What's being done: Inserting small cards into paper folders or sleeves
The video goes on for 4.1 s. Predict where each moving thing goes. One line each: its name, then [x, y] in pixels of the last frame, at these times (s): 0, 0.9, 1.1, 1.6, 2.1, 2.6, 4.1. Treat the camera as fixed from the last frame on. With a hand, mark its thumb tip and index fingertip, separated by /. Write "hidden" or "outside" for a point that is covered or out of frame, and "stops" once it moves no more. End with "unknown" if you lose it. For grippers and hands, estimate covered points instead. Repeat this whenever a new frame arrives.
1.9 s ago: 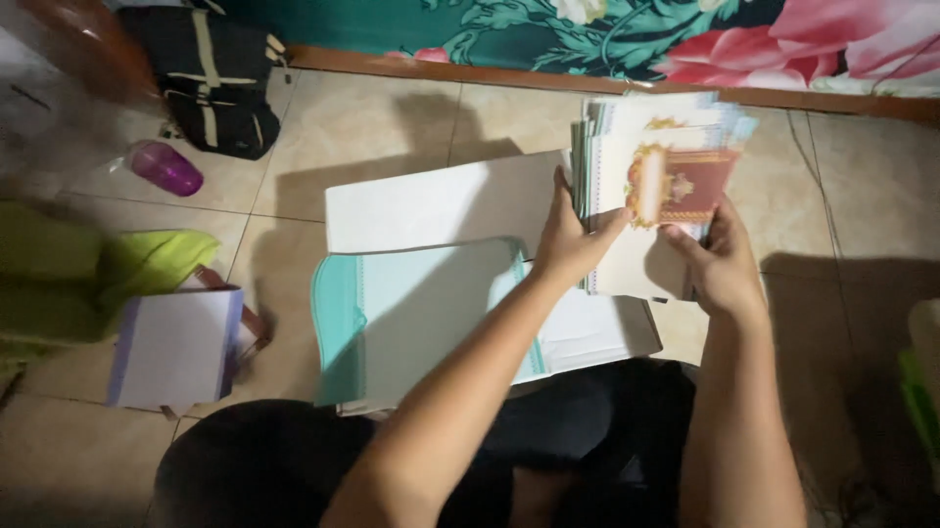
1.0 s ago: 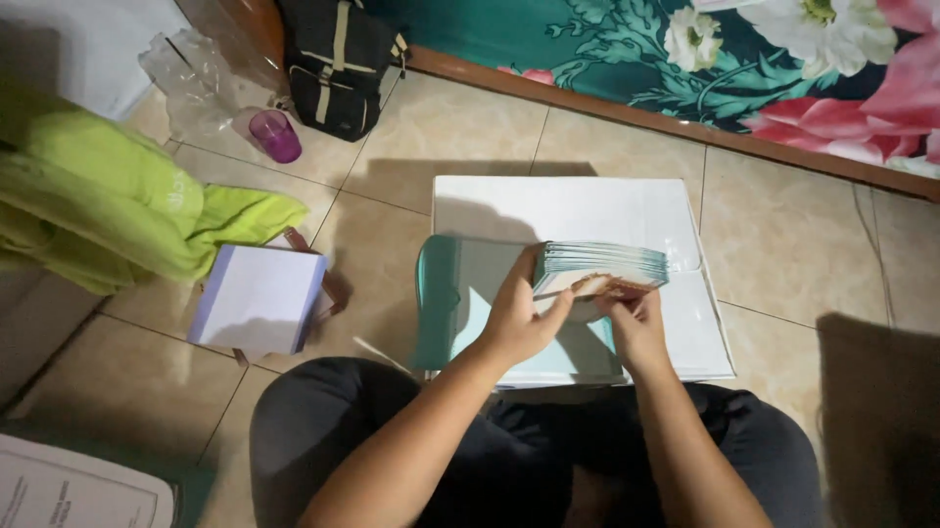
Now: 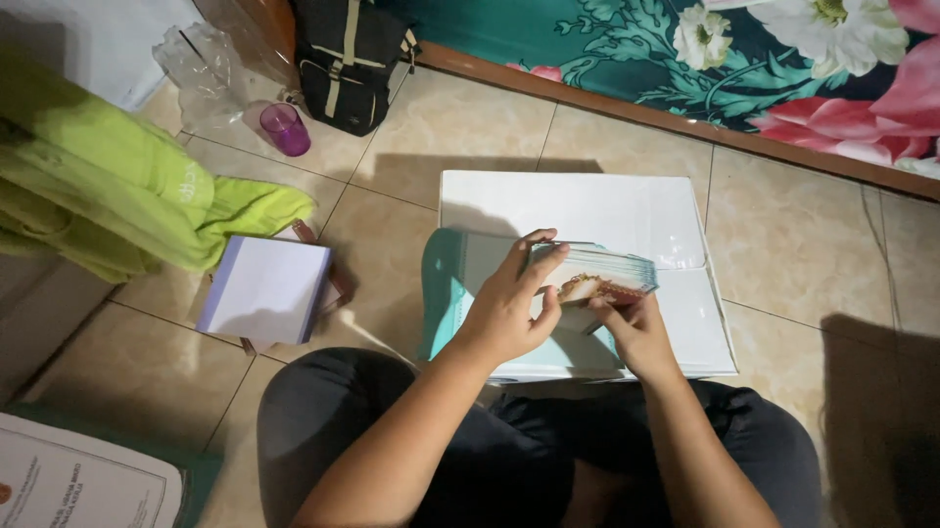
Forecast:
stack of folded cream invitation cards: [593, 276] [587, 273] [593, 277] [663, 247] [812, 341] [766, 350] [805, 360]
left hand: [551, 288]/[569, 244] [548, 291]/[534, 269] [550, 290]/[530, 263] [634, 275]/[600, 240] [779, 352]/[745, 333] [740, 362]/[712, 344] [356, 286]/[344, 273]
right hand: [596, 309]/[605, 282] [575, 312]/[589, 283] [573, 306]/[593, 278] [662, 297]/[679, 274] [816, 378]/[817, 375] [780, 387]/[793, 376] [654, 303]/[694, 280]

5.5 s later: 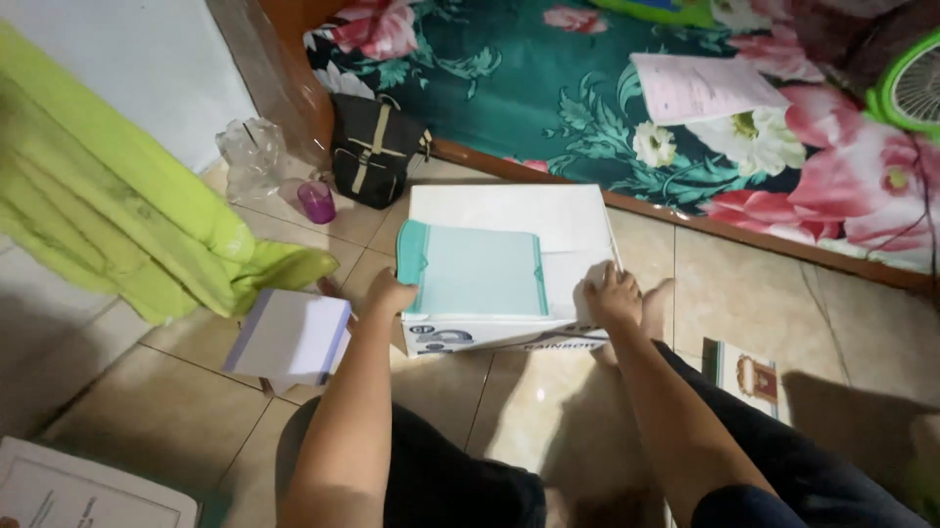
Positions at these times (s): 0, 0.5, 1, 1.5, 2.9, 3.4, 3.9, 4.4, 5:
white cardboard box: [511, 264] [514, 277] [517, 289] [509, 277] [517, 290] stops
stack of unfolded teal sheets: [473, 271] [470, 281] [475, 288] [479, 280] [477, 294] [480, 304] [474, 303] stops
teal and cream invitation card: hidden hidden hidden hidden hidden hidden [474, 303] [478, 294] [443, 301]
left hand: [415, 286]/[397, 275] [410, 297]/[391, 286] [416, 308]/[394, 300] [418, 297]/[397, 290] [418, 292]/[404, 317] [542, 448]/[530, 451] [493, 326]/[488, 305] [490, 328]/[489, 309] [453, 293]/[459, 267]
right hand: [585, 282]/[613, 264] [594, 312]/[602, 297] [593, 323]/[617, 308] [578, 306]/[603, 283] [522, 313]/[532, 302] [529, 317]/[547, 300] [522, 325]/[556, 301] [542, 306]/[543, 286] [479, 357]/[483, 321]

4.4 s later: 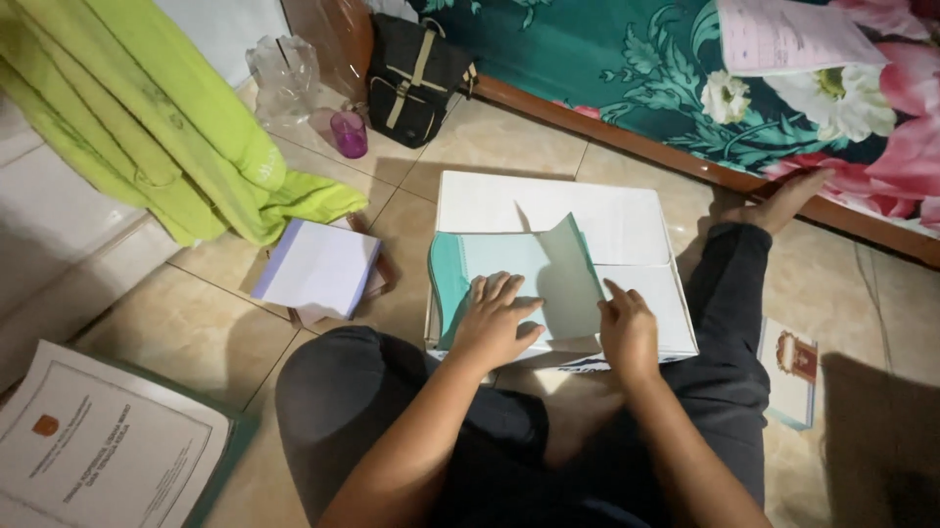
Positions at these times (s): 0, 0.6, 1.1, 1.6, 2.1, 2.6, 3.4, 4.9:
teal and cream invitation card: [529, 286] [493, 296] [487, 291] [489, 291] [500, 288] [451, 298] [462, 314] [634, 251]
left hand: [541, 330]/[540, 306] [507, 291]/[515, 261] [514, 306]/[506, 289] [493, 315]/[493, 274] [498, 305]/[501, 279] [428, 276]/[420, 243] [469, 300]/[465, 273] [536, 324]/[535, 298]
right hand: [600, 306]/[604, 283] [527, 362]/[532, 318] [510, 266]/[509, 247] [529, 318]/[546, 297] [550, 286]/[557, 272] [475, 339]/[483, 306] [516, 375]/[506, 348] [591, 304]/[597, 288]

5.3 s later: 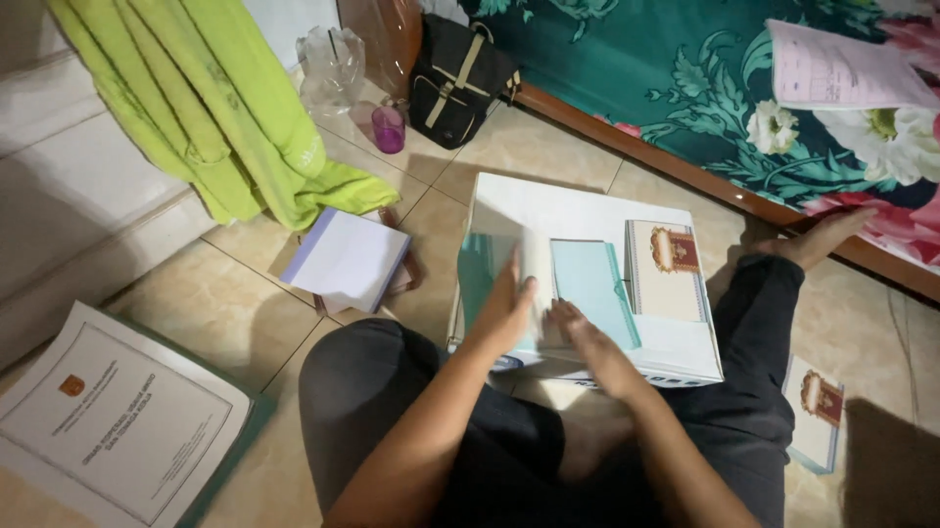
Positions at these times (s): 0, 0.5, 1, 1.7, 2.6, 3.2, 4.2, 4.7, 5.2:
teal and cream invitation card: [514, 286] [519, 287] [523, 285] [518, 281] [492, 280] [510, 288] [666, 272] stops
teal and cream invitation card: hidden hidden hidden hidden [557, 281] [557, 281] [550, 291] [560, 283] [517, 288]
left hand: [537, 277]/[524, 251] [532, 302]/[530, 271] [530, 305]/[530, 262] [534, 321]/[531, 307] [495, 288]/[487, 255] [490, 293]/[462, 278] [569, 330]/[566, 300] [566, 307]/[556, 304] [533, 306]/[540, 277]
right hand: [584, 320]/[559, 306] [544, 271]/[544, 239] [568, 304]/[583, 287] [571, 286]/[558, 289] [525, 336]/[523, 294] [547, 342]/[546, 315] [615, 306]/[638, 300] [650, 261]/[595, 292] [543, 316]/[544, 287]

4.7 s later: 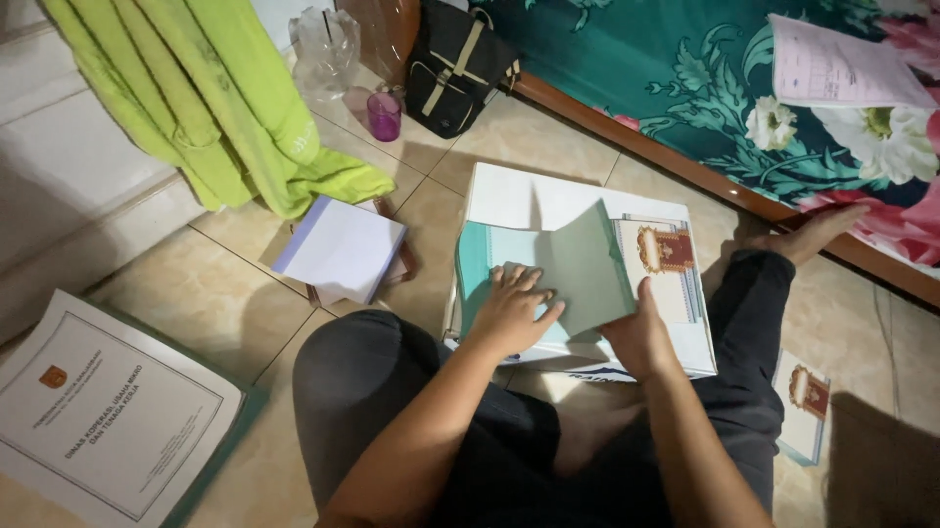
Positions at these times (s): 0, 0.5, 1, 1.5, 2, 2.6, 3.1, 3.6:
teal and cream invitation card: [555, 279] [512, 283] [514, 283] [540, 276] [519, 289] [517, 284] [549, 292] [663, 271]
left hand: [561, 302]/[551, 299] [528, 301]/[535, 272] [526, 301]/[526, 266] [525, 279]/[540, 271] [510, 286]/[504, 240] [509, 293]/[516, 270] [559, 342]/[579, 324] [582, 324]/[581, 302]
right hand: [646, 258]/[590, 288] [538, 311]/[539, 282] [552, 330]/[556, 304] [581, 297]/[588, 280] [540, 344]/[537, 315] [548, 325]/[548, 286] [600, 318]/[596, 304] [686, 290]/[706, 275]

